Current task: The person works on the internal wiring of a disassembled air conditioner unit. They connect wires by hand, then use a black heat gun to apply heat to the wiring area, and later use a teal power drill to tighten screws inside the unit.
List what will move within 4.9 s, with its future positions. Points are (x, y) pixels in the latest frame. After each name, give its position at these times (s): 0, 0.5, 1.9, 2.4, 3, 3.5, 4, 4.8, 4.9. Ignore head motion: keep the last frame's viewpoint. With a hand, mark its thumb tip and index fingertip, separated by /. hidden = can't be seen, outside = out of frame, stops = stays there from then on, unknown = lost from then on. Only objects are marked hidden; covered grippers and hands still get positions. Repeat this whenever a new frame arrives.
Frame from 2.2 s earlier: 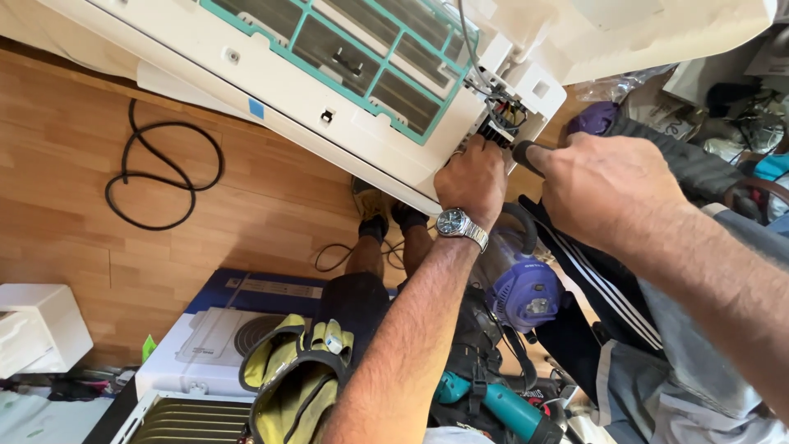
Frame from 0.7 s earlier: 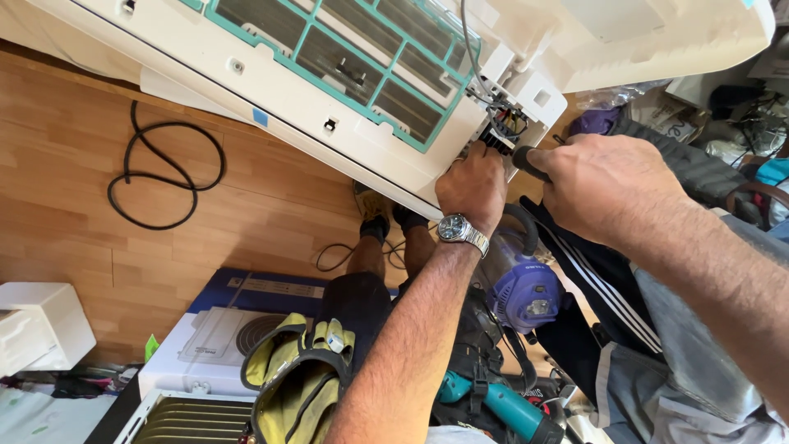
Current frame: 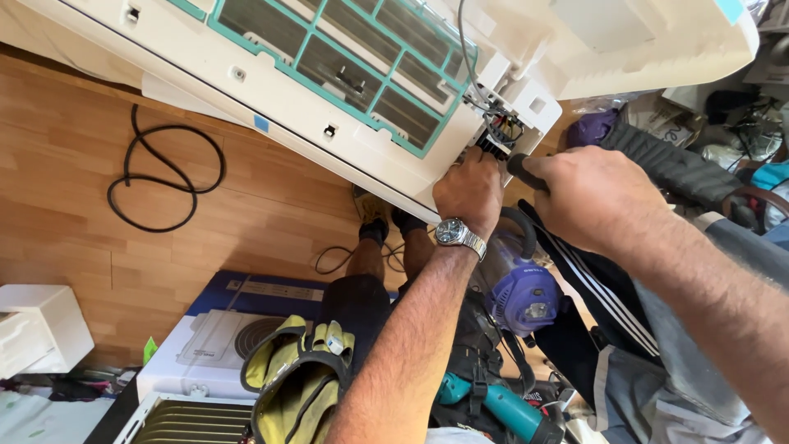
small cable clamp with screws: (350, 81) (350, 81) (350, 81) (350, 81) (350, 81) (350, 81) (436, 214) hidden hidden
left hand: (506, 170)/(488, 180) (500, 168)/(492, 174) (456, 239)/(457, 230) (382, 214)/(383, 208) (468, 196)/(459, 197) (353, 94)/(362, 82) (440, 215)/(446, 210) (475, 168)/(467, 174) (476, 167)/(465, 169)
right hand: (540, 195)/(527, 165) (541, 180)/(542, 176) (590, 404)/(583, 368) (523, 422)/(514, 414) (529, 268)/(518, 256) (536, 274)/(528, 259) (483, 228)/(481, 205) (521, 259)/(510, 250) (515, 252)/(506, 238)

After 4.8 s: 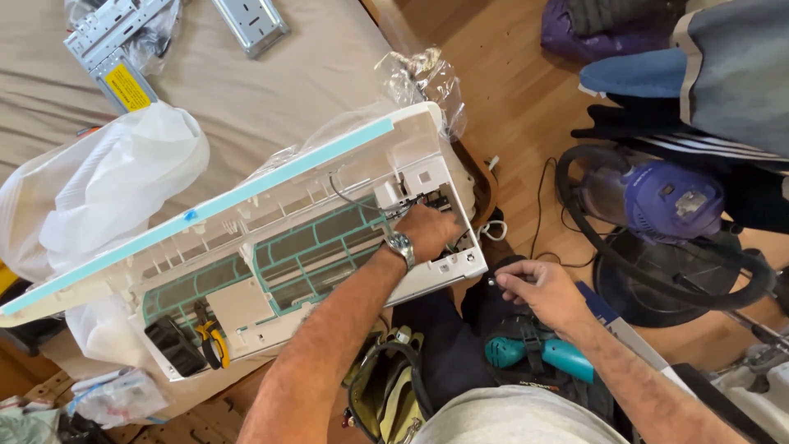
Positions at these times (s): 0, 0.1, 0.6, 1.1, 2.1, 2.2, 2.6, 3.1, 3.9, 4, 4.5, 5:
left hand: (442, 234)/(443, 241) (443, 232)/(438, 241) (432, 222)/(422, 235) (442, 229)/(433, 232) (444, 220)/(439, 228) (444, 220)/(440, 226) (441, 226)/(439, 234) (435, 222)/(426, 231) stops
right hand: (500, 279)/(497, 272) (491, 278)/(487, 268) (448, 291)/(460, 242) (451, 283)/(460, 242) (450, 278)/(458, 237) (450, 277)/(458, 238) (447, 290)/(447, 243) (452, 290)/(448, 242) (451, 254)/(452, 242) (450, 247)/(452, 235) (454, 242)/(449, 237) (452, 239)/(448, 234)

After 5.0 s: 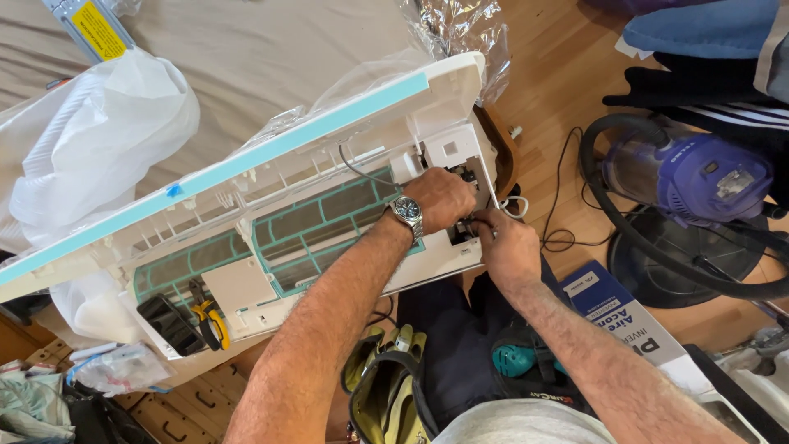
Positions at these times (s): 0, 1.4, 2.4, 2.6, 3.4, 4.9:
teal power drill: (524, 360) (524, 360) (524, 360) (537, 358) (716, 399) (493, 271)
left hand: (459, 197)/(451, 211) (462, 227)/(454, 220) (464, 225)/(457, 225) (462, 224)/(457, 232) (459, 228)/(453, 235) (461, 228)/(458, 230)
right hand: (480, 224)/(475, 217) (481, 222)/(476, 219) (491, 241)/(492, 235) (543, 360)/(563, 321) (663, 344)/(671, 315) (514, 289)/(533, 286)

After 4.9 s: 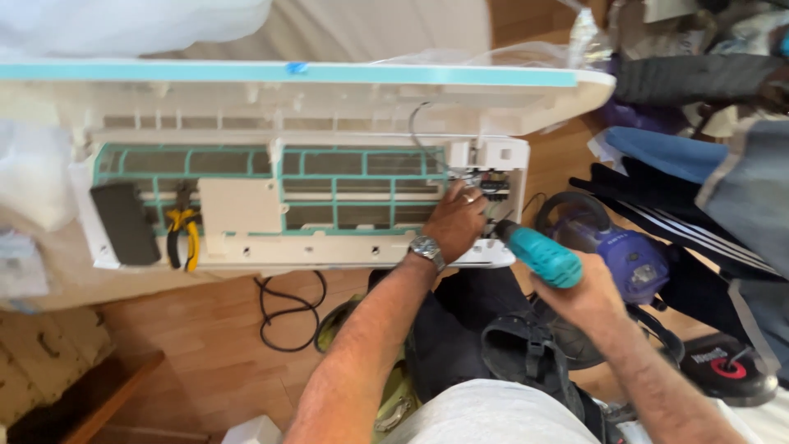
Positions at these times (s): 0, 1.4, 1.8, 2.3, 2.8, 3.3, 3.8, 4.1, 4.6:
teal power drill: (540, 254) (518, 268) (497, 257) (493, 259) (504, 258) (526, 280) (528, 278) stops
right hand: (534, 281)/(550, 282) (522, 283)/(537, 287) (521, 275)/(530, 276) (525, 267)/(526, 266) (533, 270)/(529, 263) (547, 293)/(540, 271) (541, 288)/(537, 268) (547, 284)/(541, 272) (548, 289)/(547, 287)

